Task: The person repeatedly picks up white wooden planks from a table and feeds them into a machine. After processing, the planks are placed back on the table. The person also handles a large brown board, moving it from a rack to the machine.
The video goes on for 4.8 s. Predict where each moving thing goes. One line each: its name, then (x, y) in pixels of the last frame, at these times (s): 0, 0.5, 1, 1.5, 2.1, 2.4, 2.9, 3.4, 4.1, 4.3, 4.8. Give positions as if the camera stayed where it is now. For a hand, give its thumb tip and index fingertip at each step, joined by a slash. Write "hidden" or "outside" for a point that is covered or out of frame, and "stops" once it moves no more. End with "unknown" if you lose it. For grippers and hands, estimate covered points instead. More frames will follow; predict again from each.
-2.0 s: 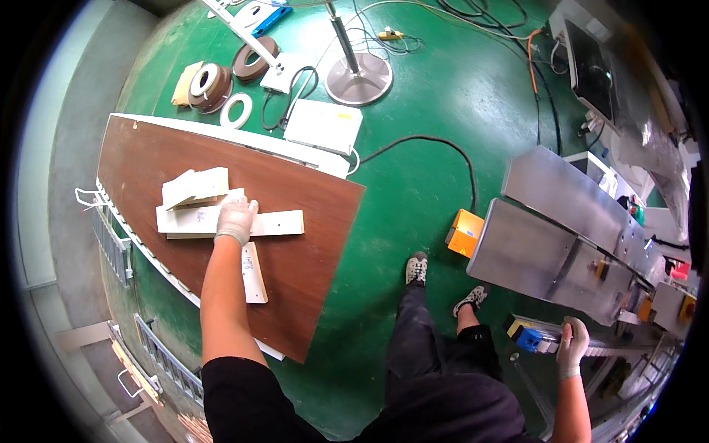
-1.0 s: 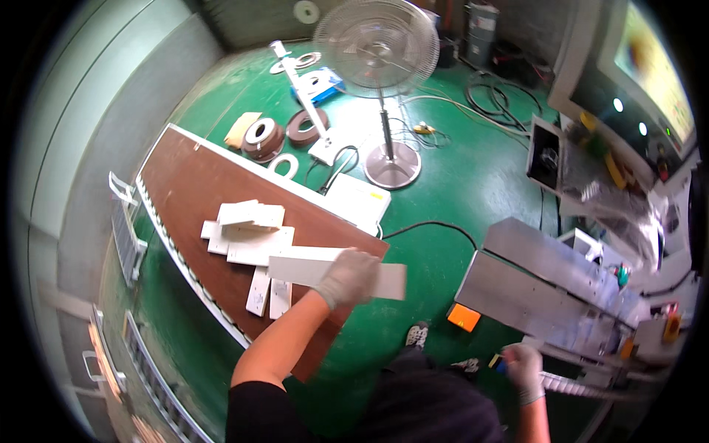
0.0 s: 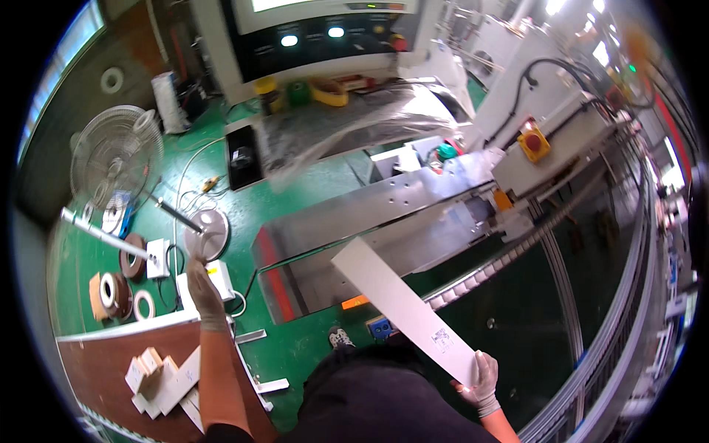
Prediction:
long white plank: (408, 313) (459, 277) (488, 244) (526, 223) (553, 223) (582, 213) (582, 213) hidden hidden hidden hidden
long white plank: (181, 380) (181, 380) (181, 380) (181, 380) (181, 380) (181, 380) (181, 380) (185, 377) (198, 403) (209, 397) (268, 356)
left hand: (207, 264)/(214, 255) (420, 274)/(419, 284) (452, 252)/(455, 269) (489, 228)/(499, 239) (508, 231)/(501, 234) (460, 265)/(452, 267) (301, 321)/(305, 321) (215, 356)/(221, 350) (275, 365)/(281, 353) (288, 365)/(299, 350) (210, 343)/(218, 320)
right hand: (450, 384)/(479, 352) (458, 365)/(488, 339) (483, 349)/(504, 322) (518, 316)/(534, 293) (544, 279)/(560, 260) (499, 257)/(503, 244) (441, 287)/(448, 283) (432, 275)/(438, 272) (297, 355)/(292, 344) (293, 352)/(290, 348) (418, 332)/(407, 320)

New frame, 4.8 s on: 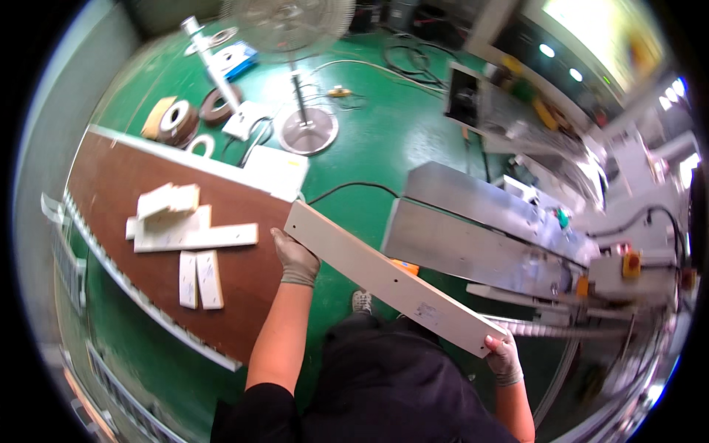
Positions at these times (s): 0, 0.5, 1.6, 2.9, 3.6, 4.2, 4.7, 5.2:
long white plank: (393, 282) (513, 328) (567, 313) (609, 337) hidden hidden hidden hidden
long narrow white plank: (197, 238) (197, 238) (197, 238) (197, 238) (197, 238) (193, 240) (234, 252) (289, 286)
left hand: (276, 225)/(300, 210) (497, 300)/(496, 298) (544, 300)/(538, 314) (497, 302)/(489, 294) (264, 260)/(253, 246) (247, 239)/(241, 223) (324, 262)/(319, 244) (367, 302)/(369, 261)
right hand: (487, 339)/(478, 324) (485, 416)/(468, 402) (520, 405)/(506, 395) (541, 339)/(537, 335) (500, 309)/(499, 311) (493, 304)/(494, 311) (433, 300)/(433, 296) (428, 297)/(412, 292)

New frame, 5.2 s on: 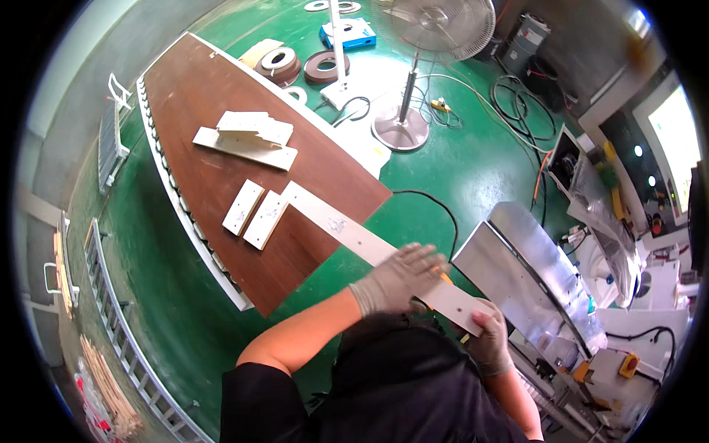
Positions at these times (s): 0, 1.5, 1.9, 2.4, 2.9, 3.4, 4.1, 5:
long narrow white plank: (379, 253) (530, 380) (538, 380) (548, 395) (552, 423) (569, 434) hidden hidden
left hand: (421, 300)/(441, 264) (531, 357)/(524, 365) (537, 362)/(524, 370) (546, 378)/(535, 385) (565, 392)/(556, 396) (523, 382)/(516, 374) (381, 301)/(371, 299) (289, 242)/(274, 224)
right hand: (481, 314)/(464, 306) (465, 428)/(451, 432) (486, 425)/(475, 430) (505, 435)/(496, 438) outside/(512, 442) (533, 385)/(531, 386) (504, 350)/(505, 359) (393, 260)/(395, 261)

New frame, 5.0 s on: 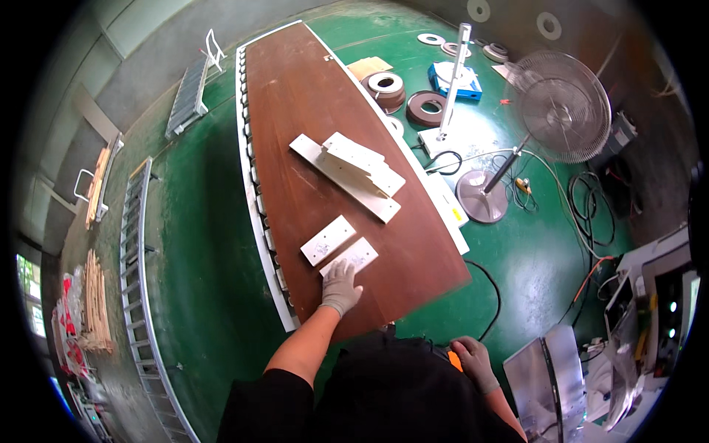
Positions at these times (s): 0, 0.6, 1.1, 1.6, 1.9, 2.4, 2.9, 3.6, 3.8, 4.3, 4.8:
long white plank: (343, 181) (339, 175) (342, 185) (358, 228) (352, 214) (387, 142) (378, 163) (402, 243) (401, 253) (414, 257) (469, 295)
short white plank: (350, 259) (338, 290) (332, 235) (300, 262) (287, 239) (329, 182) (342, 193) (359, 264) (358, 265) (324, 260) (326, 262)
short white plank: (328, 240) (328, 240) (326, 226) (310, 263) (294, 238) (336, 182) (348, 194) (366, 265) (365, 266) (335, 264) (336, 269)
stack of white planks: (362, 164) (362, 164) (362, 164) (362, 164) (362, 164) (362, 164) (358, 175) (380, 246) (379, 249) (377, 254) (377, 254)
left hand: (359, 288)/(350, 265) (340, 319)/(326, 295) (334, 261)/(314, 233) (320, 275)/(294, 273) (297, 245)/(290, 246) (337, 187)/(335, 188) (349, 199)/(354, 198) (370, 271)/(367, 264) (369, 272)/(364, 264) (340, 278)/(310, 262) (393, 305)/(393, 292)
right hand: (455, 345)/(454, 344) (383, 231)/(392, 210) (392, 251)/(398, 240) (420, 298)/(428, 269) (381, 257)/(382, 232) (410, 161)/(402, 160) (389, 190)/(384, 186) (412, 280)/(403, 265) (406, 285)/(403, 269) (413, 286)/(413, 270) (454, 320)/(451, 303)

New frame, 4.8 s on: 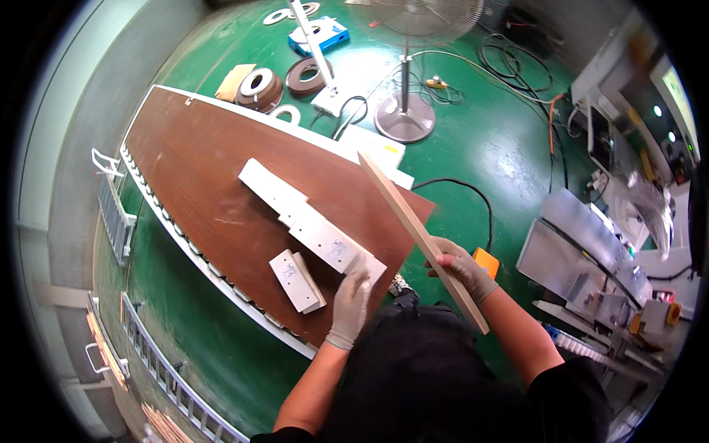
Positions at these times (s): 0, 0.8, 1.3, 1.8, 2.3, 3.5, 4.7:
long white plank: (421, 238) (608, 385) (625, 350) (636, 335) (645, 359) (655, 366) hidden
stack of white planks: (330, 243) (330, 243) (330, 243) (330, 243) (330, 243) (330, 243) (347, 270)
left hand: (370, 285)/(363, 272) (565, 307)/(564, 302) (589, 319)/(579, 325) (601, 328)/(592, 338) (625, 336)/(620, 341) (521, 314)/(514, 298) (326, 269)/(330, 261)
right hand: (436, 260)/(425, 243) (528, 409)/(520, 409) (553, 402)/(541, 409) (567, 404)/(556, 411) (581, 404)/(574, 406) (574, 347)/(578, 338) (572, 326)/(571, 327)

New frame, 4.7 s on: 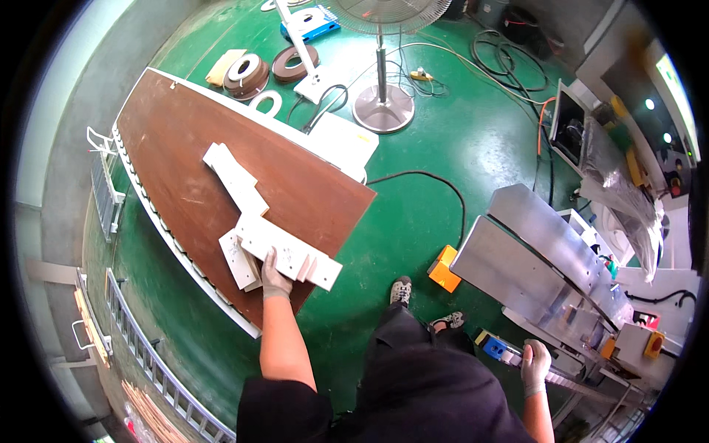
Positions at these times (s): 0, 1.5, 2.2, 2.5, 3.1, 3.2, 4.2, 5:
stack of white planks: (286, 250) (539, 299) (526, 289) (518, 284) (520, 285) (521, 284) (522, 226) hidden
short white drilled plank: hidden (575, 342) (592, 342) (593, 341) (594, 340) (595, 341) (605, 367) (621, 382)
left hand: (270, 248)/(278, 241) (526, 275)/(527, 273) (509, 268)/(511, 267) (499, 266)/(503, 263) (507, 267)/(506, 263) (508, 267)/(505, 263) (486, 255)/(474, 243) unknown
right hand: (527, 345)/(528, 345) (554, 366)/(556, 361) (553, 358)/(577, 362) (552, 356)/(574, 360) (559, 352)/(576, 358) (561, 353)/(577, 358) (588, 366)/(596, 374) (588, 369)/(592, 369)

